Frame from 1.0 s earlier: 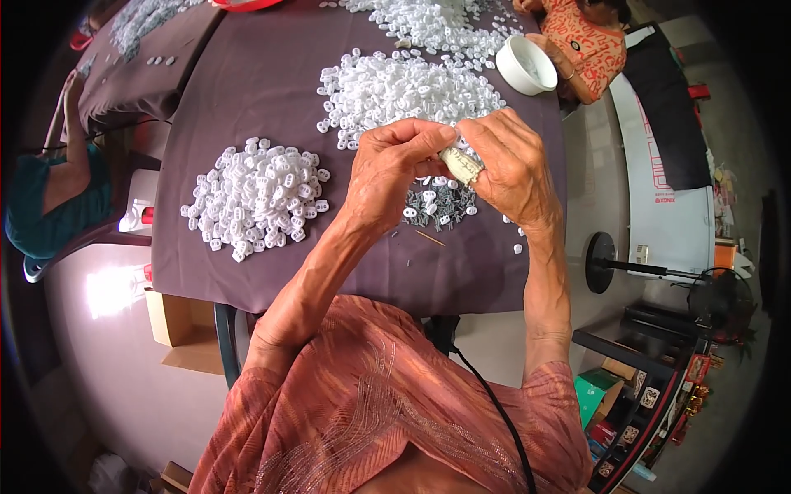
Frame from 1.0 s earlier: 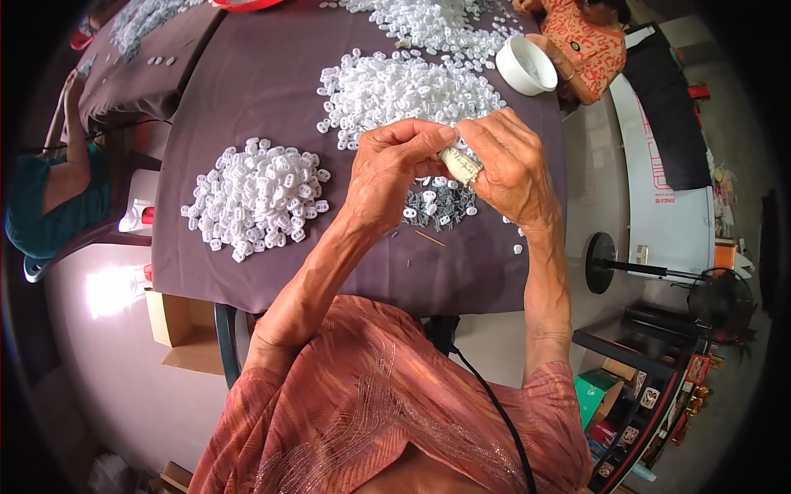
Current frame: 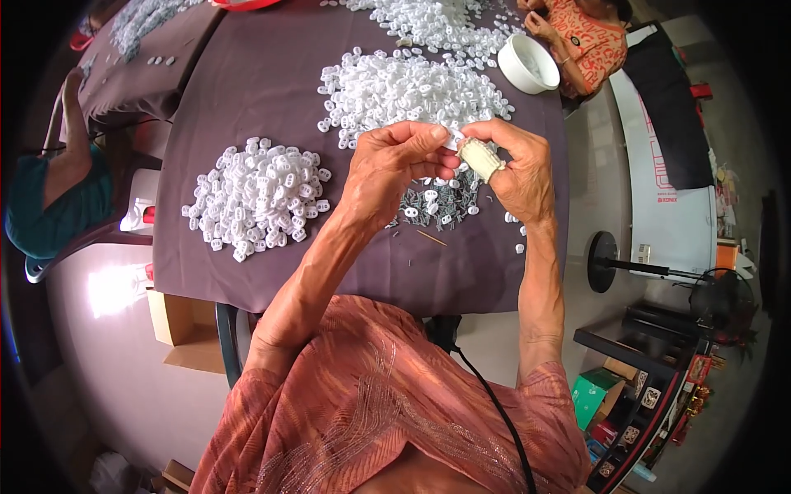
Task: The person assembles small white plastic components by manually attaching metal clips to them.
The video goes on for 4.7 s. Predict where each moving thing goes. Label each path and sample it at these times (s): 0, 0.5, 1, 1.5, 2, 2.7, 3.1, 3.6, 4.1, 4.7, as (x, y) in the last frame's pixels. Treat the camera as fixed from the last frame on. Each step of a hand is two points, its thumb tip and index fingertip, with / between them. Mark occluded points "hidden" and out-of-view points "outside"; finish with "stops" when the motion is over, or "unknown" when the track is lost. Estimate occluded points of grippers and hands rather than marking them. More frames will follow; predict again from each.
white plastic buckle piece: (452, 140) (376, 131) hidden hidden hidden hidden hidden hidden hidden hidden
white plastic buckle piece: hidden hidden hidden hidden (376, 155) (418, 114) (436, 118) (451, 129) (452, 131) (431, 123)
small metal clip: hidden hidden hidden hidden hidden (437, 112) (448, 119) (466, 129) (464, 134) hidden
left hand: (438, 130)/(446, 138) (366, 129)/(366, 136) (268, 185)/(263, 185) (382, 174)/(380, 166) (370, 152)/(373, 156) (421, 116)/(421, 117) (444, 125)/(439, 119) (457, 140)/(458, 129) (457, 143)/(456, 134) (433, 125)/(434, 121)
right hand: (471, 148)/(467, 132) (444, 150)/(437, 139) (406, 178)/(407, 177) (403, 178)/(402, 173) (397, 187)/(397, 182) (457, 124)/(450, 120) (471, 134)/(462, 123) (489, 134)/(478, 120) (484, 142)/(473, 125) (469, 123)/(453, 108)

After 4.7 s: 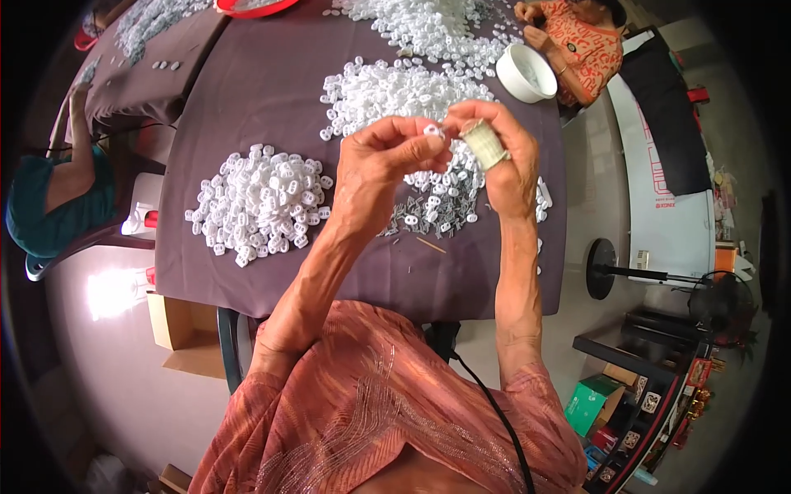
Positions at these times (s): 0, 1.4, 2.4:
right hand: (469, 131)/(453, 117) (483, 152)/(455, 135) (472, 144)/(463, 132)

